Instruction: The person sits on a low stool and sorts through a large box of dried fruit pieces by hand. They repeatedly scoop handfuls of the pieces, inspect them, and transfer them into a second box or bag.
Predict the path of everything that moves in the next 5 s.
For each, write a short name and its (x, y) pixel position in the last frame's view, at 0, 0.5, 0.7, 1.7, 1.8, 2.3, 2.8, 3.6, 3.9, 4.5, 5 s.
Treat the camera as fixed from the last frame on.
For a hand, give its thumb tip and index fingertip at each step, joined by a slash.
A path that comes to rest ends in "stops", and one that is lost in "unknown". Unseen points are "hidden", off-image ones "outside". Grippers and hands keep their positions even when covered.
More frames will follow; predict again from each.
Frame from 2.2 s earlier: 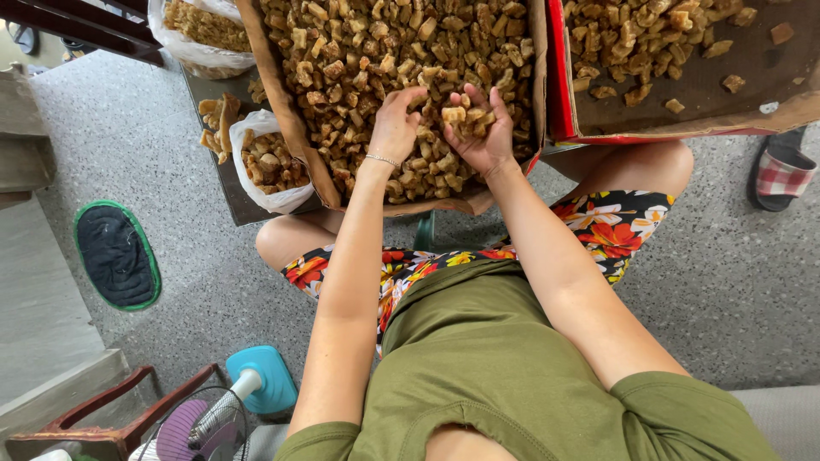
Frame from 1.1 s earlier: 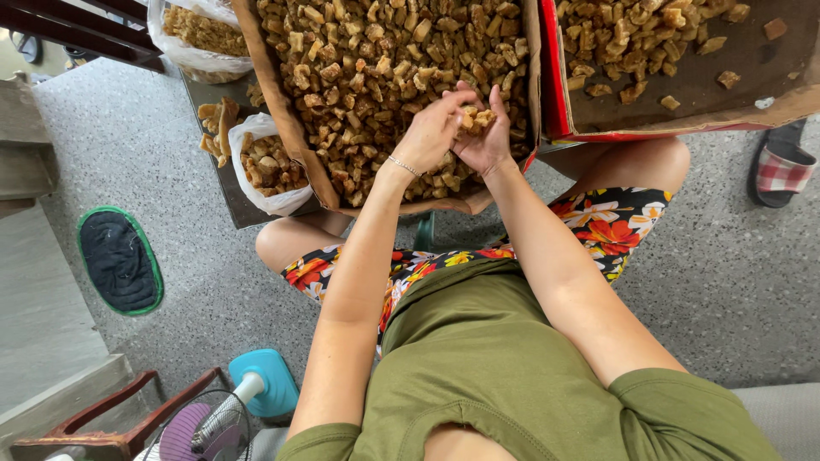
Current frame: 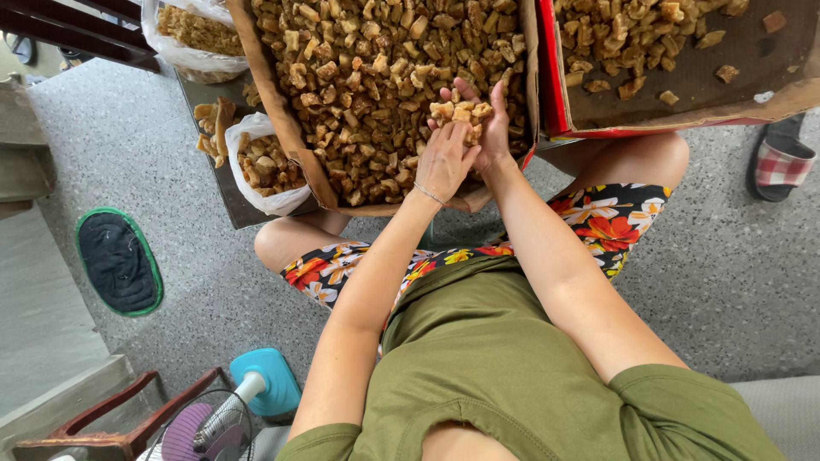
handful of dried fruit pieces: (461, 117) (462, 115) (465, 117) (467, 113) (469, 113) (581, 12) hidden hidden hidden hidden hidden
handful of dried fruit pieces: hidden hidden hidden hidden hidden hidden hidden (460, 119) (454, 117) (499, 81) (496, 88)
left hand: (478, 148)/(469, 129) (425, 120)/(445, 111) (431, 111)/(456, 113) (465, 148)/(473, 105) (452, 140)/(452, 104) (464, 187)/(451, 126) (445, 169)/(436, 135) (439, 124)/(455, 90) (426, 117)/(434, 84) (468, 178)/(490, 155) (427, 149)/(435, 136)
right hand: (506, 83)/(459, 81) (506, 81)/(460, 80) (504, 82)/(459, 82) (506, 80)/(463, 78) (509, 78)/(465, 76) outside unknown

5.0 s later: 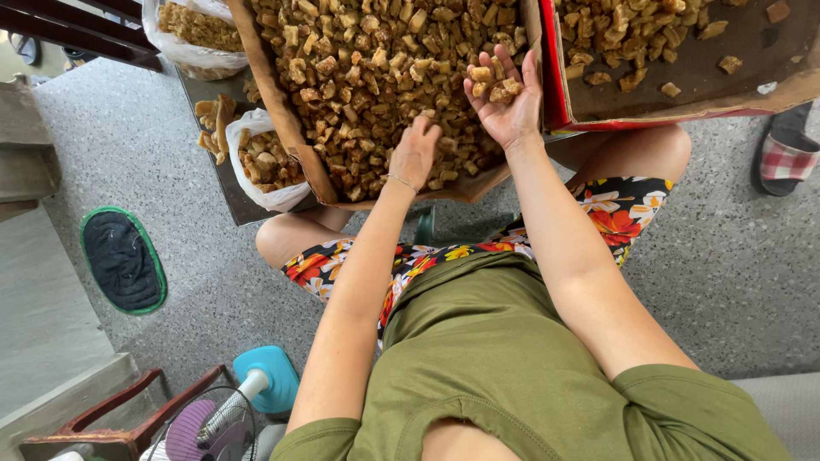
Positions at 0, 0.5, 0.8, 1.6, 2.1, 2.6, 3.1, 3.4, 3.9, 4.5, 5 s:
handful of dried fruit pieces: (495, 82) (460, 106) (451, 114) (449, 133) (454, 131) (455, 122) (450, 124) (459, 113) (457, 105) (458, 105) hidden
left hand: (426, 144)/(434, 132) (419, 95)/(424, 87) (401, 66)/(431, 73) (434, 104)/(430, 87) (436, 109)/(429, 103) (447, 128)/(439, 106) (417, 102)/(420, 102) (436, 111)/(430, 91) (462, 145)/(464, 130) (427, 129)/(417, 91) (450, 184)/(434, 121)
right hand: (534, 55)/(502, 51) (504, 73)/(460, 71) (494, 75)/(447, 77) (452, 103)/(439, 100) (449, 102)/(440, 101) (466, 89)/(443, 93) (456, 97)/(439, 94) (484, 79)/(454, 76) (495, 78)/(453, 74) (487, 77)/(456, 75) outside

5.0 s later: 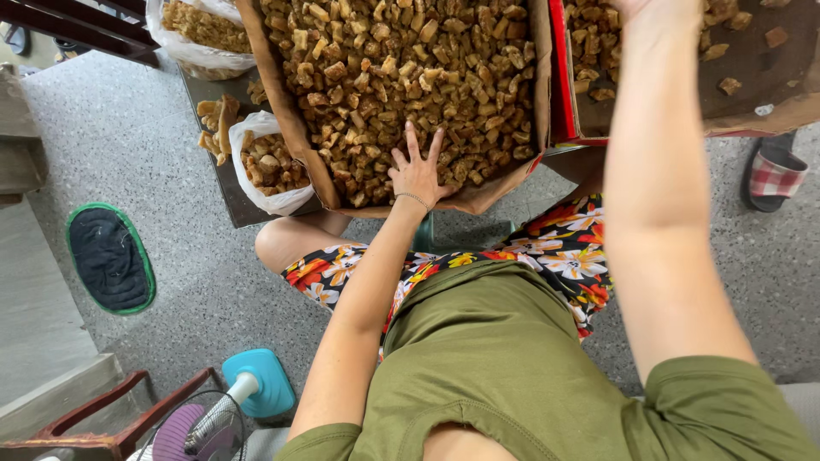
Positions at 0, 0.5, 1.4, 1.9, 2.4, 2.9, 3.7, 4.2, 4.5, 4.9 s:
handful of dried fruit pieces: hidden hidden (457, 120) (458, 121) (451, 127) (448, 131) (474, 117) (464, 117) stops
left hand: (452, 191)/(437, 128) (442, 188)/(440, 145) (440, 123)/(448, 94) (458, 150)/(457, 135) (421, 104)/(424, 87) (423, 110)/(420, 89) (435, 158)/(433, 122) (447, 132)/(456, 94) (461, 125)/(456, 89) (442, 98)/(446, 81)
right hand: outside (523, 32)/(513, 38) (487, 94)/(452, 94) (479, 98)/(448, 94) (471, 114)/(446, 96) (479, 95)/(443, 96) (497, 89)/(472, 84) (500, 87)/(462, 84) (490, 91)/(462, 85) (485, 94)/(460, 86)

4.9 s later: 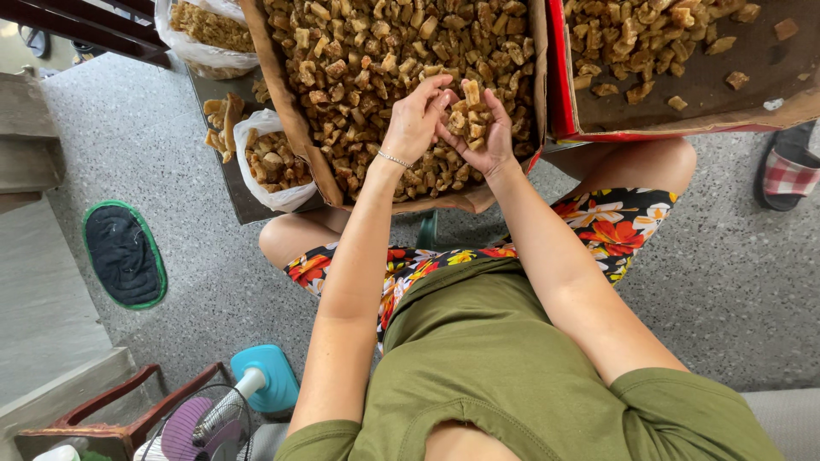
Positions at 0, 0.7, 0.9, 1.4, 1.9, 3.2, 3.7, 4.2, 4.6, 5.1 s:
handful of dried fruit pieces: (469, 117) (460, 129) (455, 132) (452, 130) (466, 118) hidden hidden hidden hidden hidden
left hand: (446, 95)/(450, 78) (443, 109)/(447, 85) (441, 102)/(440, 101) (429, 98)/(429, 104) (373, 130)/(352, 108) (411, 98)/(425, 67) (408, 112)/(407, 100) (439, 135)/(448, 88) (474, 140)/(474, 122) (434, 114)/(433, 106)
right hand: (489, 91)/(464, 83) (471, 98)/(444, 101) (468, 99)/(441, 108) (474, 93)/(437, 98) (484, 81)/(459, 81) (466, 103)/(463, 89) (457, 109)/(451, 103) (480, 93)/(447, 96) (488, 91)/(447, 96) (454, 115)/(447, 109)

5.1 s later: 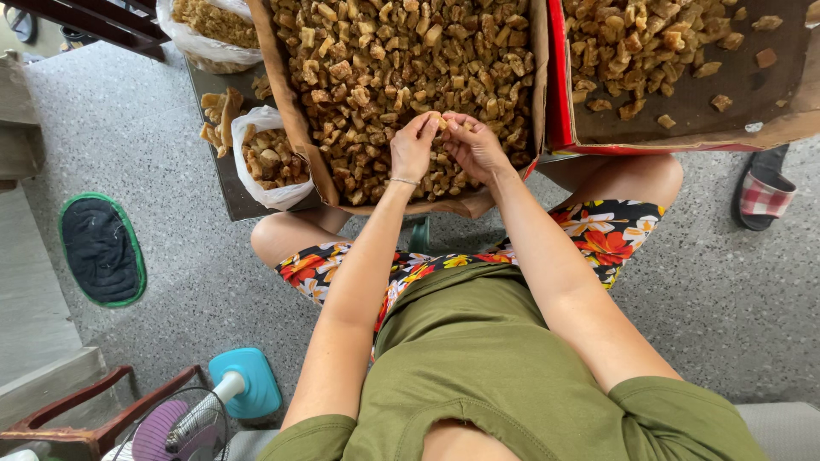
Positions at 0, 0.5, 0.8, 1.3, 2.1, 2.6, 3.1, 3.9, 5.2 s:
handful of dried fruit pieces: (451, 133) (467, 121) (464, 123) (462, 130) (456, 140) (457, 130) (463, 129) (431, 109) (429, 121)
left hand: (435, 120)/(435, 113) (458, 132)/(460, 104) (437, 134)/(448, 89) (450, 130)/(453, 117) (447, 129)/(449, 111) (445, 127)/(444, 95) (380, 112)/(362, 72) (415, 111)/(423, 84) (421, 102)/(415, 85)
right hand: (455, 122)/(448, 116) (496, 98)/(463, 100) (502, 95)/(457, 95) (472, 108)/(447, 104) (462, 110)/(445, 120) (470, 108)/(448, 109) (480, 102)/(457, 104) (466, 72)/(431, 72) (448, 78)/(418, 100)

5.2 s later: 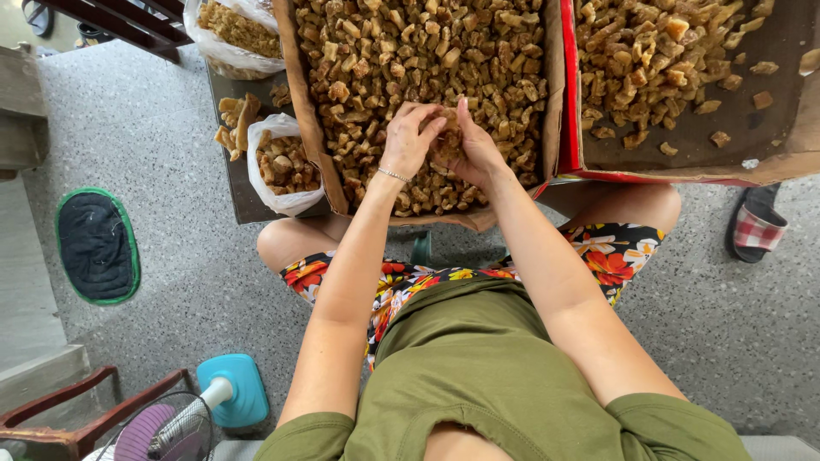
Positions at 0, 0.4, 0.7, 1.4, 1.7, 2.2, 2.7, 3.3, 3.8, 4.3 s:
handful of dried fruit pieces: (447, 137) (446, 139) (448, 142) (466, 135) (465, 127) (450, 139) (452, 140) (461, 134) (521, 109) hidden
left hand: (441, 119)/(435, 102) (439, 120)/(432, 110) (437, 121)/(436, 118) (455, 135)/(455, 113) (457, 142)/(448, 122) (438, 132)/(435, 115) (423, 117)/(432, 119) (435, 132)/(444, 114) (411, 146)/(405, 121) (447, 135)/(424, 83)
right hand: (469, 99)/(437, 117) (455, 111)/(445, 119) (452, 119)/(445, 124) (478, 110)/(458, 102) (477, 109)/(461, 96) (456, 112)/(446, 117) (462, 114)/(451, 111) (482, 104)/(454, 106) (549, 80)/(528, 86) (702, 10)/outside

